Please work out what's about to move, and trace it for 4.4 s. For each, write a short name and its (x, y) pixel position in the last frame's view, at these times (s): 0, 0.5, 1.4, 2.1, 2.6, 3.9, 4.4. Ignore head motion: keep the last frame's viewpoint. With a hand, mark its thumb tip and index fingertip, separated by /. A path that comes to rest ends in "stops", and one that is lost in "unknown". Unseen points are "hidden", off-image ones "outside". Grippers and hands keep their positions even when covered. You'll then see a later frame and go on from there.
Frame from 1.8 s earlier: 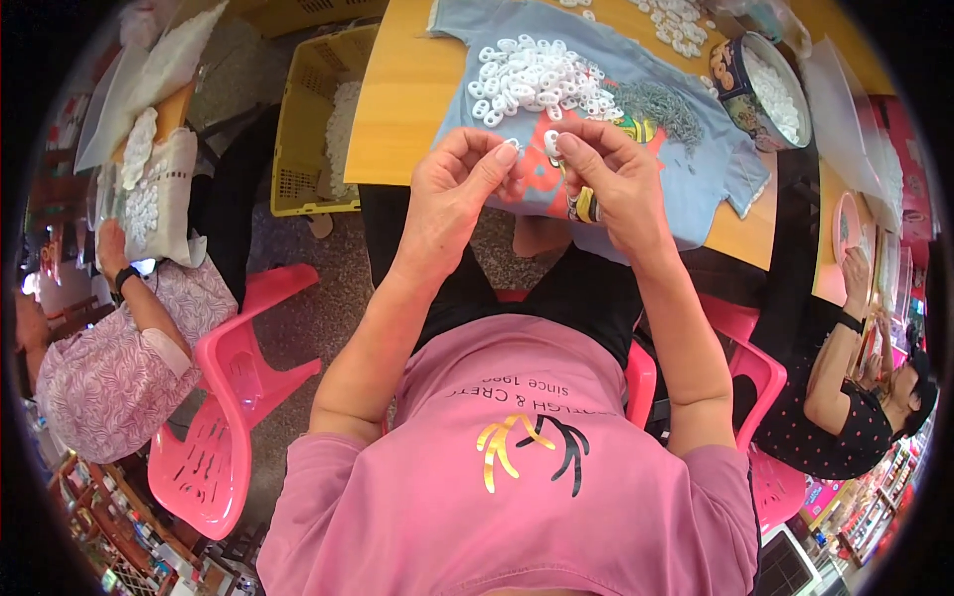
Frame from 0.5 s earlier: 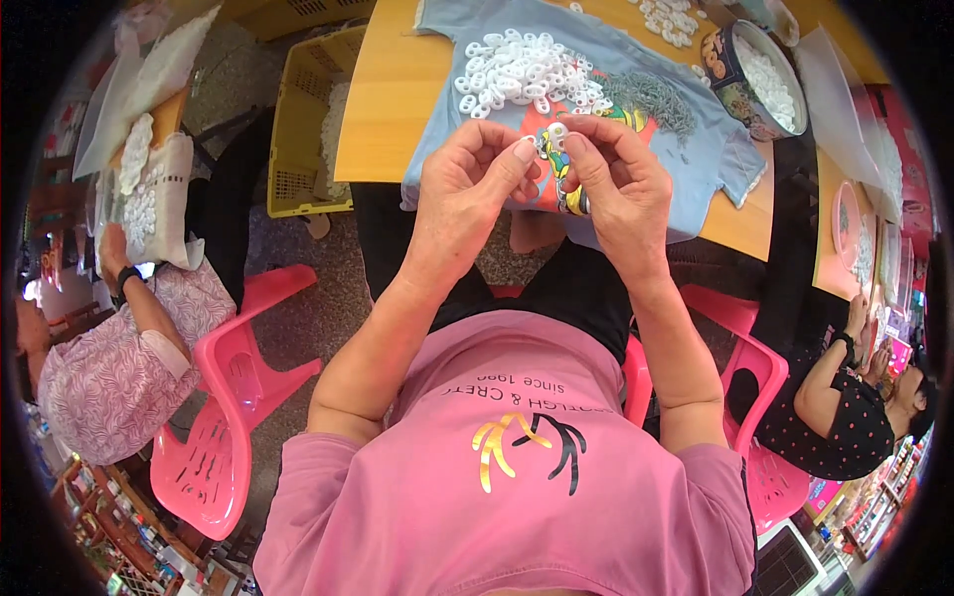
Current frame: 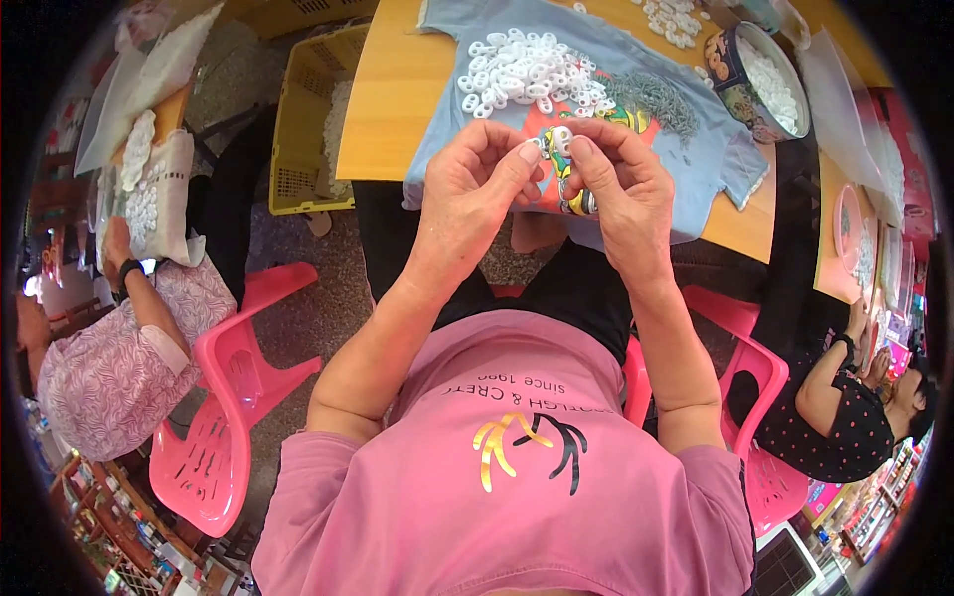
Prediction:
small white plastic insert: (535, 143) (535, 144) (540, 155) (518, 169) hidden hidden hidden
white oval plastic shell: (562, 139) (550, 141) (546, 153) (519, 168) hidden hidden hidden
left hand: (534, 148)/(530, 152) (535, 150)/(531, 152) (538, 156)/(552, 142) (529, 178)/(556, 166) (338, 87)/(296, 63) (568, 176)/(582, 156) (574, 170)/(580, 158)
right hand: (578, 145)/(569, 126) (564, 152)/(560, 131) (565, 159)/(563, 111) (545, 177)/(548, 120) (635, 134)/(635, 127) (606, 177)/(592, 168) (680, 162)/(683, 155)

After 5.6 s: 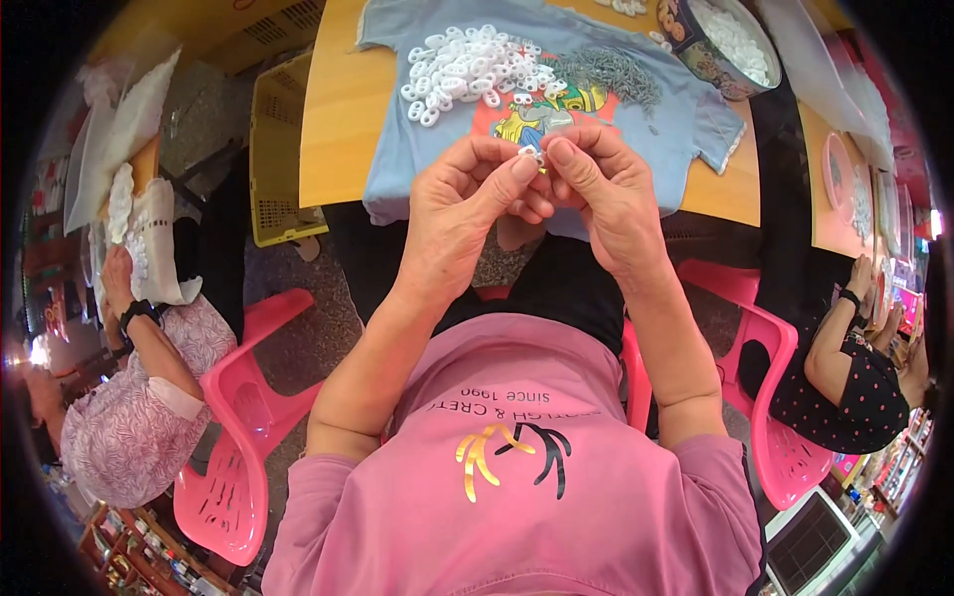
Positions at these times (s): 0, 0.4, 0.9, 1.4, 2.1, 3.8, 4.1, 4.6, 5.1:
small white plastic insert: (529, 153) (536, 157) (537, 156) (537, 160) (543, 146) (535, 164) (523, 156) (528, 166) (461, 150)
left hand: (525, 160)/(529, 157) (533, 163)/(534, 159) (533, 163)/(535, 159) (541, 165)/(534, 165) (545, 150)/(543, 152) (534, 167)/(532, 173) (522, 158)/(521, 164) (525, 171)/(525, 176) (456, 154)/(459, 158)
right hand: (565, 146)/(549, 140) (572, 151)/(552, 149) (570, 147)/(553, 147) (565, 156)/(556, 157) (584, 138)/(567, 140) (550, 170)/(557, 164) (540, 163)/(547, 161) (542, 174)/(551, 178) (512, 96)/(521, 93)

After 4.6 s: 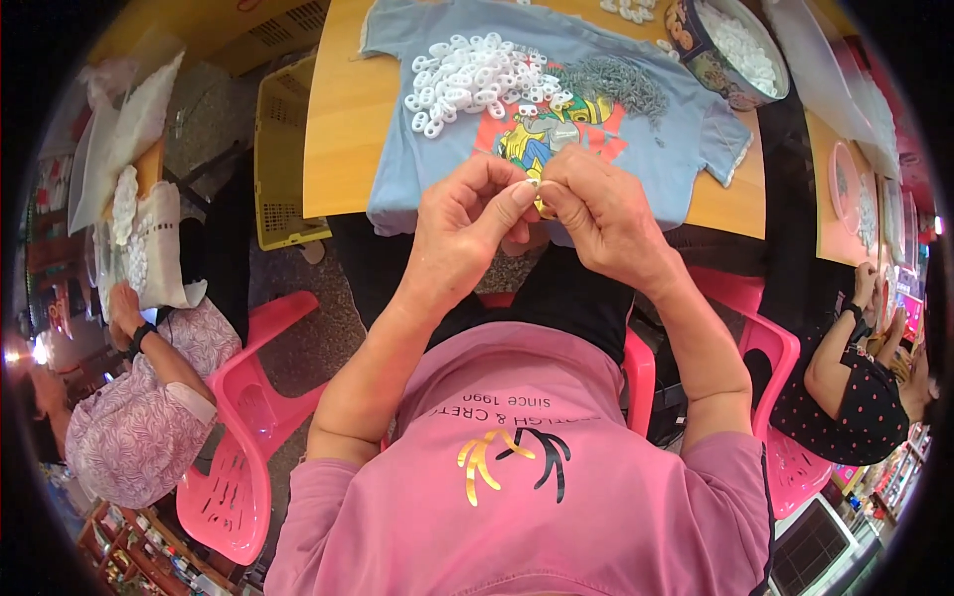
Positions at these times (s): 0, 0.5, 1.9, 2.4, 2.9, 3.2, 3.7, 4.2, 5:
small white plastic insert: (532, 182) (464, 163) (505, 143) (503, 145) (508, 145) (517, 154) (487, 187) (470, 187) hidden
white oval plastic shell: (496, 109) (495, 109) (526, 137) (516, 140) (513, 141) (522, 149) (489, 186) (471, 185) hidden
left hand: (529, 187)/(529, 192) (460, 168)/(463, 171) (502, 150)/(504, 153) (502, 152)/(506, 155) (506, 153)/(510, 157) (504, 159)/(513, 157) (486, 194)/(528, 182) (469, 186)/(496, 172) (412, 153)/(414, 129)
right hand: (547, 190)/(555, 194) (517, 108)/(527, 104) (554, 135)/(534, 127) (536, 149)/(535, 131) (531, 157)/(532, 138) (541, 157)/(539, 133) (512, 190)/(521, 127) (497, 193)/(495, 139) (541, 109)/(547, 99)

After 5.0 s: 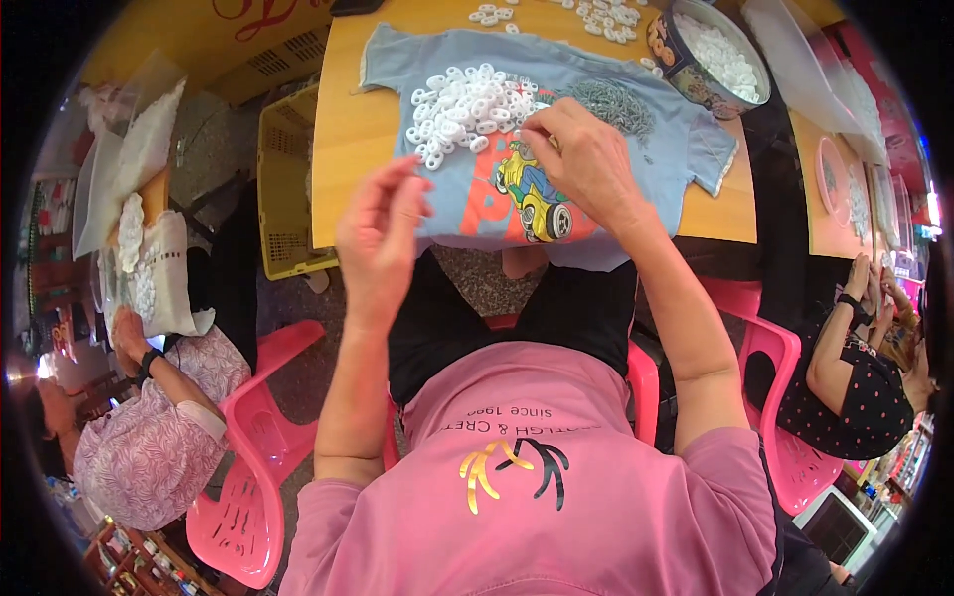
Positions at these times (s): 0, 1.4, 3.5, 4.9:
small white plastic insert: (519, 134) (568, 211) (537, 184) (538, 198)
left hand: (412, 185)/(413, 163) (556, 201)/(560, 195) (530, 184)/(530, 181) (530, 195)/(531, 191)
right hand: (530, 136)/(535, 126) (579, 214)/(574, 199) (571, 186)/(560, 180) (563, 192)/(553, 193)

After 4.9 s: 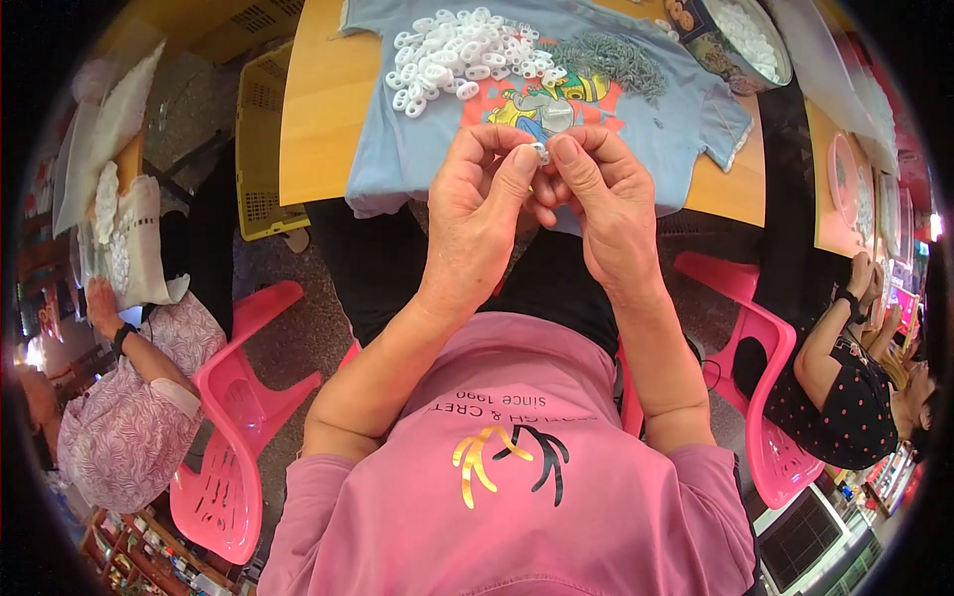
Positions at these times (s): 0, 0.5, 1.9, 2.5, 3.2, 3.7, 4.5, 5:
small white plastic insert: (538, 150) (538, 144) (525, 154) (440, 127) (459, 120) (482, 120) stops
white oval plastic shell: (467, 91) (467, 91) (467, 91) (467, 90) (495, 102) (513, 110) (498, 113) (496, 116)
left hand: (529, 147)/(530, 142) (532, 149)/(527, 144) (522, 162)/(523, 162) (439, 136)/(445, 133) (451, 127)/(459, 126) (477, 126)/(481, 124) stops
right hand: (568, 145)/(555, 147) (557, 146)/(551, 149) (543, 156)/(544, 160) (492, 90)/(491, 79) (514, 98)/(502, 94) (535, 113)/(525, 100) (517, 128)/(514, 107) (515, 122)/(513, 96)

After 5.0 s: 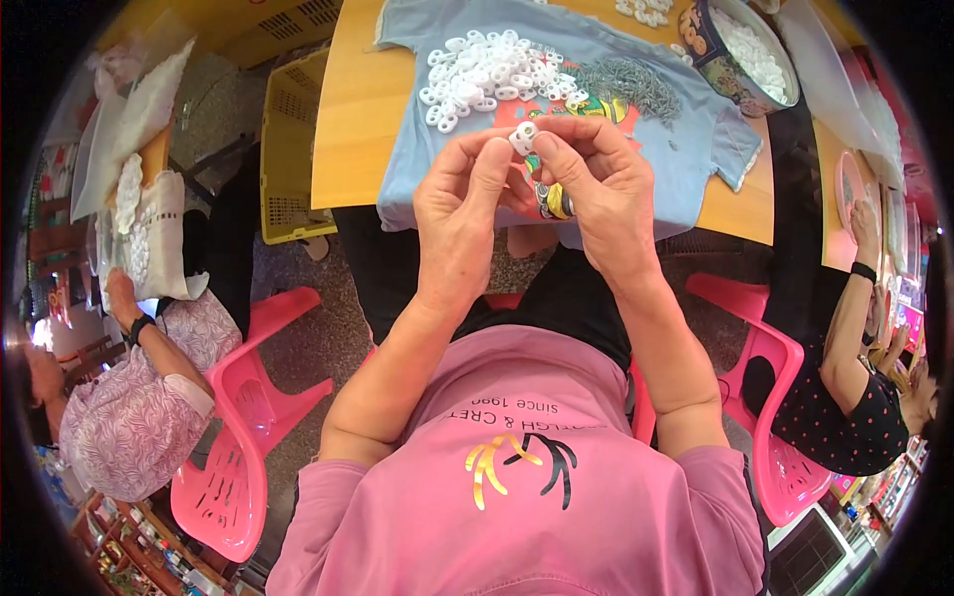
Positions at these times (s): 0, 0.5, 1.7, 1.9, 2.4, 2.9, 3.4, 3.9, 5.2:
small white plastic insert: (517, 142) (508, 160) hidden hidden hidden hidden hidden hidden hidden
white oval plastic shell: (525, 136) (509, 157) hidden hidden hidden hidden hidden hidden hidden
small white plastic insert: hidden hidden (569, 101) (569, 101) (569, 100) (584, 134) (577, 165) (575, 155) (576, 164)
left hand: (504, 147)/(516, 141) (485, 151)/(542, 150) (320, 135)/(300, 112) (418, 140)/(404, 104) (522, 166)/(525, 141) (567, 148)/(575, 133) (573, 170)/(571, 161) (572, 160)/(570, 157) (568, 168)/(569, 161)
right hand: (543, 142)/(541, 118) (528, 165)/(547, 91) (591, 104)/(593, 93) (592, 104)/(592, 93) (588, 100)/(587, 88) (600, 133)/(585, 118) (595, 169)/(587, 160) (612, 155)/(612, 147) (595, 96)/(600, 91)

